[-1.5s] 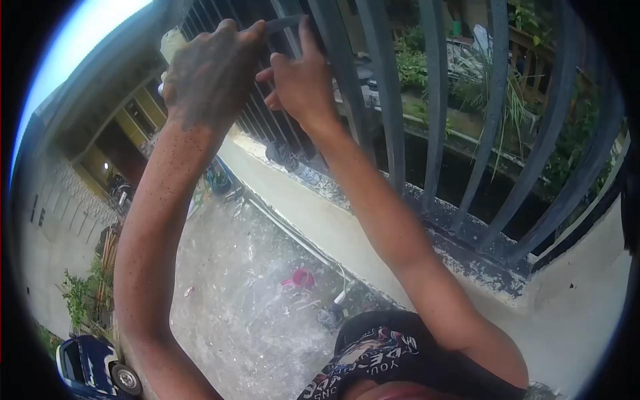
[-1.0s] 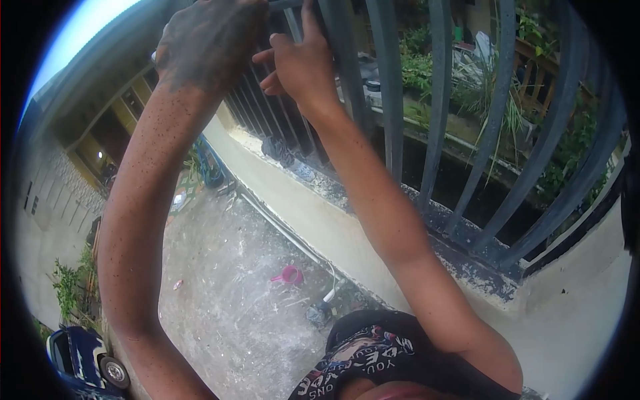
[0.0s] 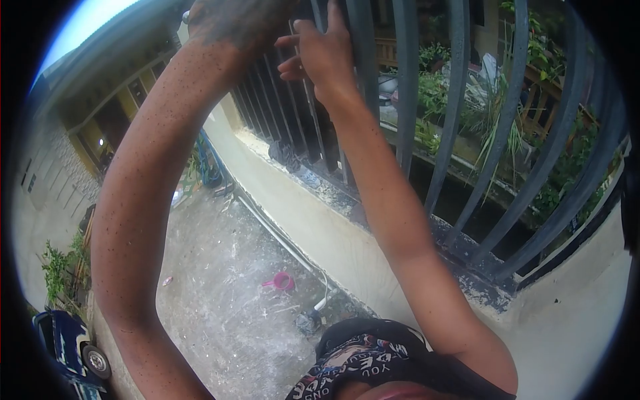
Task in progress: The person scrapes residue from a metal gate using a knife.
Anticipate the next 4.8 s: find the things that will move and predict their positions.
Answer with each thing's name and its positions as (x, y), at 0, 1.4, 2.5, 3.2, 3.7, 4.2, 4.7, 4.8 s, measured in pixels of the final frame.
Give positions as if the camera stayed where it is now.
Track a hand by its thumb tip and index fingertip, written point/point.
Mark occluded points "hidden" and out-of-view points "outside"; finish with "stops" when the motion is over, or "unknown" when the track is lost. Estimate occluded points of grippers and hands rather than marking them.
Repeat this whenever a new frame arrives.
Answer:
knife with white handle: hidden hidden (192, 15) (197, 30) (196, 25) outside outside hidden
left hand: (276, 8)/(267, 9) outside (270, 20)/(263, 15) (270, 12)/(262, 12) (271, 9)/(263, 6) (280, 14)/(266, 17) outside outside
right hand: (302, 24)/outside (297, 4)/outside (298, 14)/outside (301, 17)/outside (299, 7)/outside (302, 21)/(334, 2) (301, 13)/outside outside

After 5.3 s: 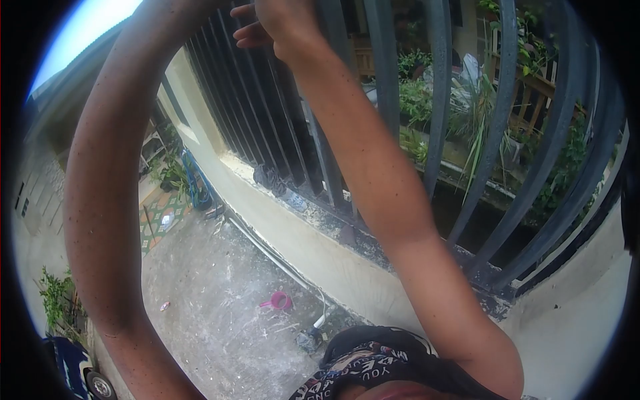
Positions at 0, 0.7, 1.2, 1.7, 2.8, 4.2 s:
knife with white handle: hidden hidden hidden (260, 73) (264, 291) (312, 275)
left hand: outside outside outside (247, 89)/(243, 74) (259, 298)/(264, 294) (307, 286)/(307, 276)
right hand: outside outside outside (267, 93)/(308, 61) outside (346, 320)/(347, 310)

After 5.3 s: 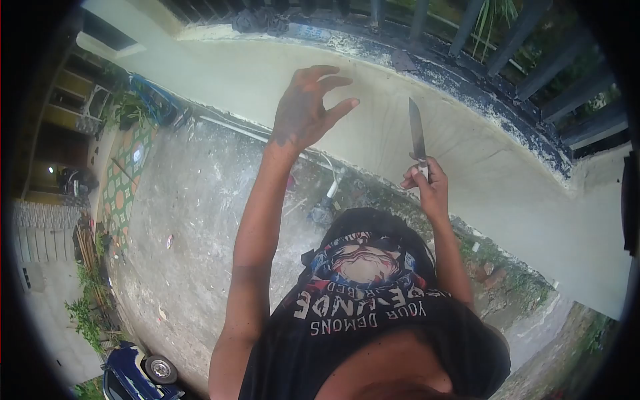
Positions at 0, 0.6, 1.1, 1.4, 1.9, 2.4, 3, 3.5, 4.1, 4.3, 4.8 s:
knife with white handle: (419, 145) (413, 142) (406, 115) (401, 118) (403, 128) hidden hidden hidden hidden hidden hidden
left hand: (354, 98)/(343, 76) (384, 1)/outside unknown
right hand: (414, 168)/(410, 156) (413, 167)/(409, 153) (415, 136)/(406, 123) (417, 141)/(404, 129) (417, 152)/(404, 140) outside unknown

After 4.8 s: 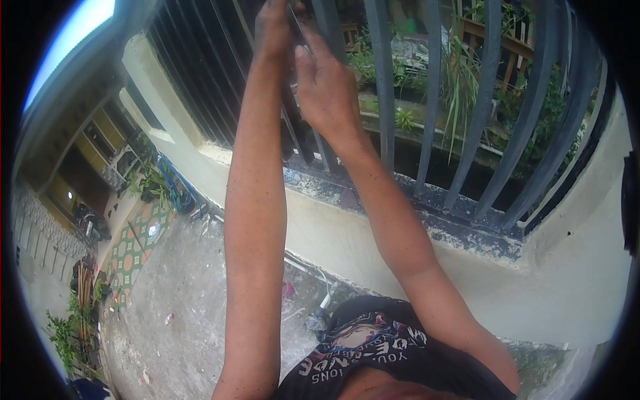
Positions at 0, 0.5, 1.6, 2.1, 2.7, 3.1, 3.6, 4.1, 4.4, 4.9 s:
knife with white handle: (301, 35) (301, 39) (290, 12) (297, 11) (297, 12) (299, 14) stops
right hand: (299, 55)/(304, 31) (297, 57)/(305, 31) (296, 29)/(295, 8) (296, 26)/(301, 4) (301, 29)/(299, 6) (299, 26)/(302, 3) (300, 30)/(300, 10) stops

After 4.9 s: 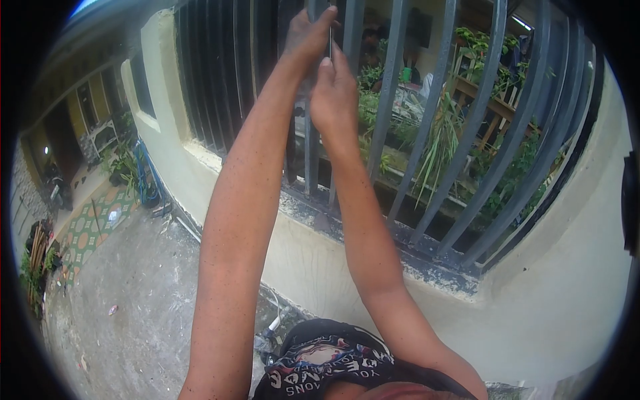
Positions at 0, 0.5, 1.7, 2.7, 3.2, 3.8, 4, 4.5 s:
left hand: (333, 6)/(333, 22) (332, 4)/(333, 20) (326, 1)/(332, 15) (334, 10)/(332, 18) (315, 31)/(332, 50) (325, 29)/(332, 53) (320, 30)/(330, 53) (325, 31)/(337, 50)
right hand: (329, 62)/(330, 46) (327, 57)/(328, 38) (329, 55)/(329, 38) (325, 62)/(329, 45) (323, 75)/(325, 60) (324, 76)/(327, 53) (325, 72)/(330, 50) (324, 74)/(334, 56)

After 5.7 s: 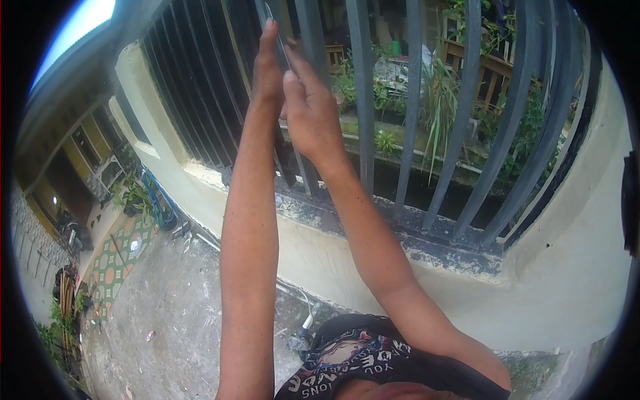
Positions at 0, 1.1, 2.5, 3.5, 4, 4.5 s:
left hand: (265, 25)/(294, 43) (276, 27)/(297, 49) (273, 27)/(295, 47) (280, 25)/(296, 45) stops

